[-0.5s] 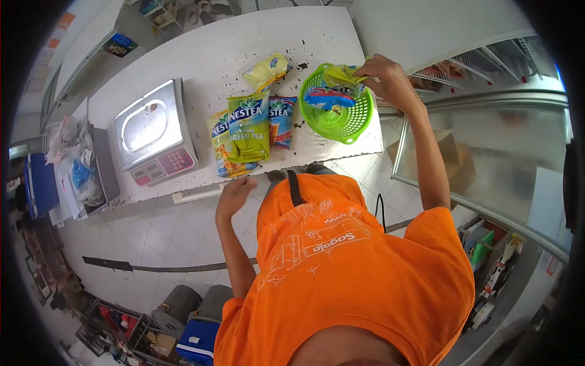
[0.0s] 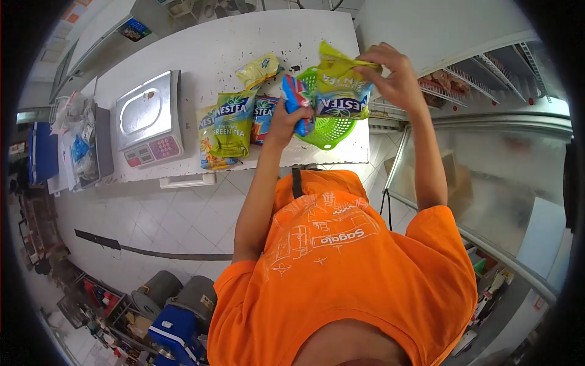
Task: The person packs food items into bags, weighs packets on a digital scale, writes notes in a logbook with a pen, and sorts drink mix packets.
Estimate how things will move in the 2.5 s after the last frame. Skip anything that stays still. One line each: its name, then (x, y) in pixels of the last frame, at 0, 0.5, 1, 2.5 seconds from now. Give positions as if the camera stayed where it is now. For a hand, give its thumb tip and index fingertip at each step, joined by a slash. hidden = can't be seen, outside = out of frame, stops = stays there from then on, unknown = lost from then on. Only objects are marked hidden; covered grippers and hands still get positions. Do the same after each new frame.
green Nestea green tea packet: (344, 85) (392, 59) (336, 112) (203, 171)
small blue and red packet: (298, 103) (320, 105) (311, 109) (311, 109)
left hand: (308, 113)/(299, 96) (327, 113)/(303, 90) (335, 152)/(333, 117) (160, 188)/(191, 167)
right hand: (361, 70)/(359, 61) (424, 50)/(424, 44) (347, 72)/(346, 66) (213, 156)/(216, 146)

